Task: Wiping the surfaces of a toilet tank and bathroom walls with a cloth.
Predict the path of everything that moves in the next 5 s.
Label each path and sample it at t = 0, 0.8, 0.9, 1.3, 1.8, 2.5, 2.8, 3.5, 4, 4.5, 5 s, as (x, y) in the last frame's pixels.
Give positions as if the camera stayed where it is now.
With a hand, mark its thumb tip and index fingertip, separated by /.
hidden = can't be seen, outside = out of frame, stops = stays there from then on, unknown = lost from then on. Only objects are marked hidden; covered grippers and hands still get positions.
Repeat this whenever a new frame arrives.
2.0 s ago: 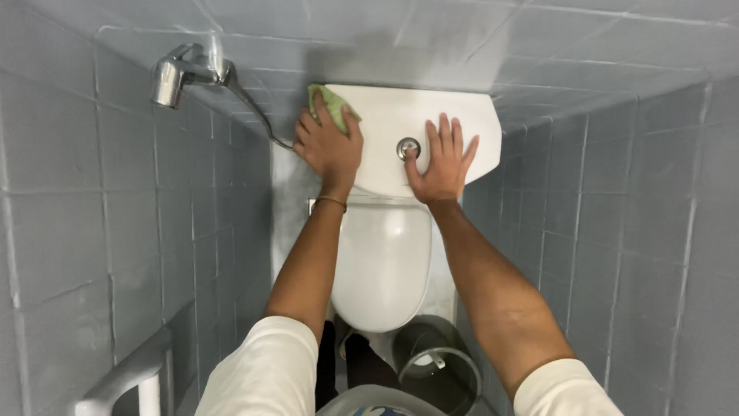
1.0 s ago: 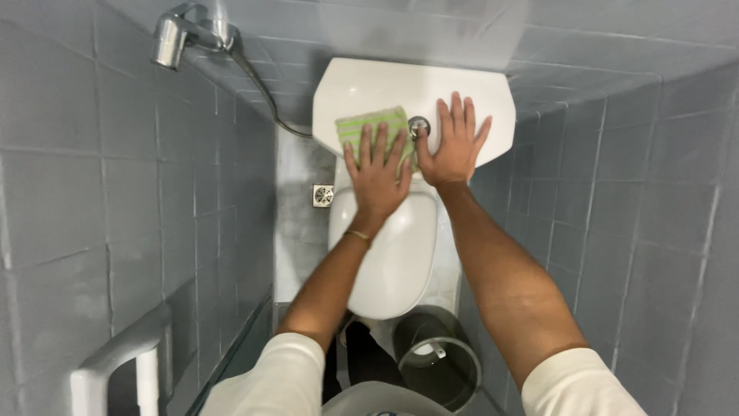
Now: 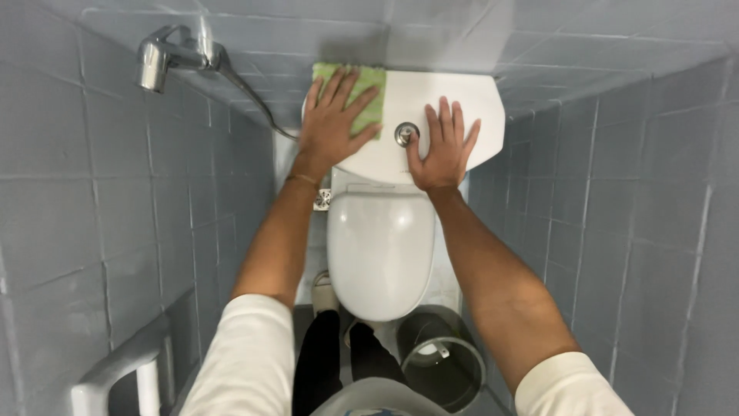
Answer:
green striped cloth: (348, 101) (360, 138) (353, 133) (342, 126) (364, 146) (374, 113) (374, 114) (379, 121) (393, 129) (404, 132) (412, 131)
left hand: (381, 125)/(374, 84) (374, 184)/(385, 148) (362, 185)/(378, 146) (349, 180)/(365, 138) (381, 191)/(391, 155) (400, 159)/(404, 112) (402, 156)/(404, 109) (386, 139)/(393, 102) (401, 148)/(416, 119) (367, 119)/(372, 87) (374, 116)/(376, 85)

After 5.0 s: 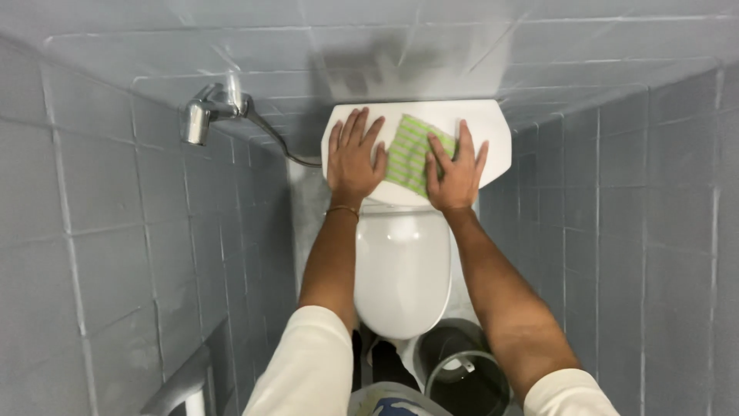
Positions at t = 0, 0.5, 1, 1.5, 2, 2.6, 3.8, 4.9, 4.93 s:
green striped cloth: (420, 156) (419, 157) (425, 143) (428, 140) (448, 140) (480, 132) (479, 132) (478, 154) (478, 151)
left hand: (384, 145)/(384, 118) (382, 141)/(382, 119) (383, 138)/(383, 118) (384, 138)/(384, 118) (385, 138)/(384, 117) (384, 141)/(381, 118) (423, 171)/(423, 132) stops
right hand: (428, 155)/(430, 135) (417, 167)/(430, 133) (397, 161)/(406, 128) (397, 153)/(408, 122) (420, 144)/(435, 118) (457, 123)/(474, 102) (457, 125)/(470, 104) (454, 151)/(468, 128) (453, 150)/(468, 126)

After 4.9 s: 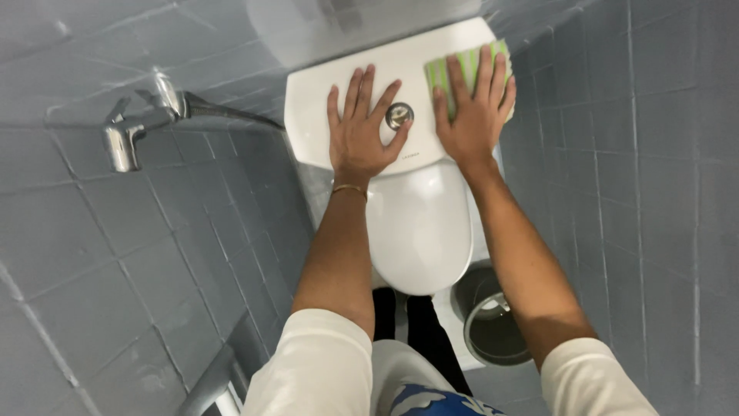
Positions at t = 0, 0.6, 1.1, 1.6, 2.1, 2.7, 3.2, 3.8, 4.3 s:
green striped cloth: (469, 87) (441, 93) (433, 86) (435, 89) (453, 96) (450, 87) (450, 92) (472, 82) (474, 101)
left hand: (409, 123)/(396, 81) (411, 127)/(393, 76) (411, 129)/(377, 70) (418, 126)/(378, 69) (411, 121)/(376, 69) (408, 129)/(387, 80) (410, 133)/(393, 84) (414, 136)/(397, 89) (402, 125)/(390, 86)
right hand: (438, 93)/(452, 58) (412, 108)/(402, 89) (389, 115)/(394, 97) (397, 115)/(405, 94) (420, 100)/(426, 78) (425, 98)/(433, 71) (428, 97)/(434, 78) (445, 76)/(466, 43) (451, 94)/(482, 71)

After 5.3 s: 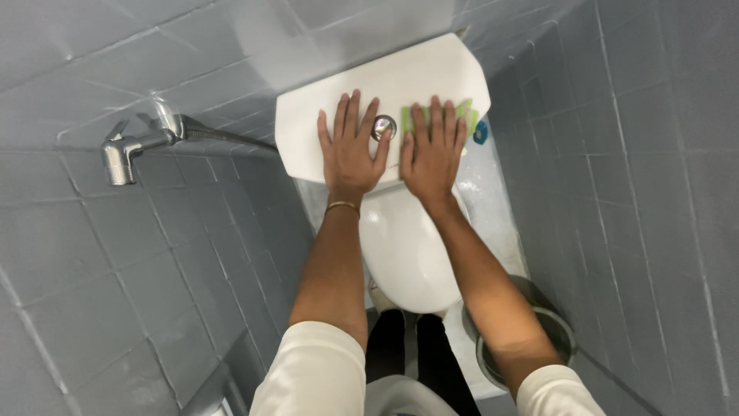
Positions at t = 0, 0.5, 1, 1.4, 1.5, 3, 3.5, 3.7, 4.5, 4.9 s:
green striped cloth: (439, 131) (461, 102) (463, 109) (461, 109) (461, 109) (444, 111) (451, 91) (453, 92) (425, 126) (428, 120)
right hand: (406, 132)/(413, 105) (431, 105)/(441, 77) (446, 117)/(487, 94) (477, 135)/(475, 134) (475, 135)/(473, 134) (410, 124)/(411, 94) (421, 79)/(434, 42) (419, 84)/(426, 48) (421, 142)/(433, 109) (400, 142)/(414, 108)

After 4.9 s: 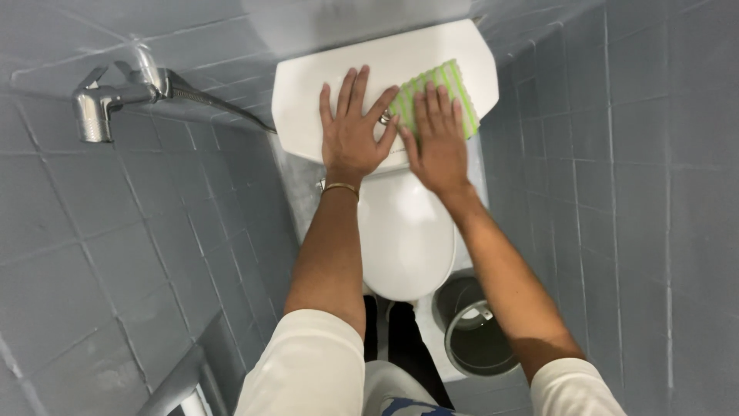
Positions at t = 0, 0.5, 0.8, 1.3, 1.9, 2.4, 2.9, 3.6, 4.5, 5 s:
green striped cloth: (433, 107) (433, 103) (443, 85) (443, 65) (432, 106) (458, 87) (397, 78) (393, 80) (384, 82) (339, 98)
left hand: (396, 118)/(394, 85) (395, 115)/(378, 72) (392, 112)/(375, 75) (396, 115)/(373, 72) (400, 115)/(374, 72) (401, 114)/(373, 71) (392, 109)/(386, 76) (395, 111)/(385, 77) (413, 102)/(413, 71) (372, 115)/(352, 73)
right hand: (403, 128)/(420, 93) (403, 116)/(412, 81) (412, 81)/(428, 44) (410, 61)/(423, 25) (405, 115)/(421, 79) (428, 87)/(456, 55) (427, 63)/(425, 37) (411, 101)/(436, 58) (425, 86)/(438, 56) (417, 85)/(437, 55)

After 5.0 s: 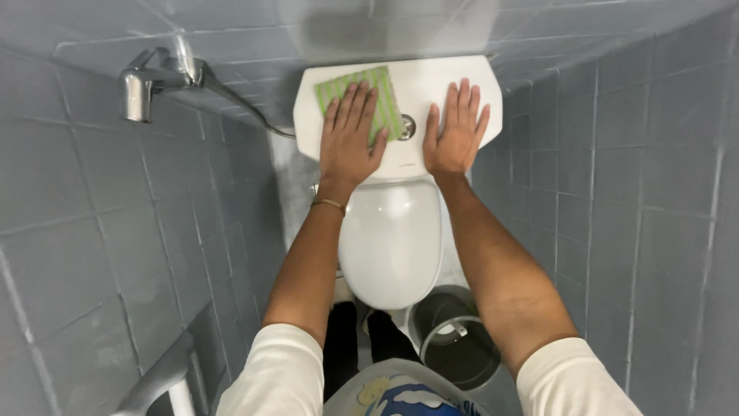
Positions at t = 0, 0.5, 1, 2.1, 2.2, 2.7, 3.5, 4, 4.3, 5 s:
green striped cloth: (359, 110) (368, 97) (351, 121) (329, 112) (360, 117) (364, 147) (324, 127) (350, 106) (370, 139) (371, 157)
left hand: (387, 129)/(375, 90) (394, 111)/(381, 73) (383, 137)/(361, 100) (362, 110)/(334, 81) (389, 120)/(378, 88) (395, 150)/(387, 122) (353, 134)/(350, 99) (381, 116)/(375, 78) (398, 152)/(398, 117) (404, 176)/(405, 155)

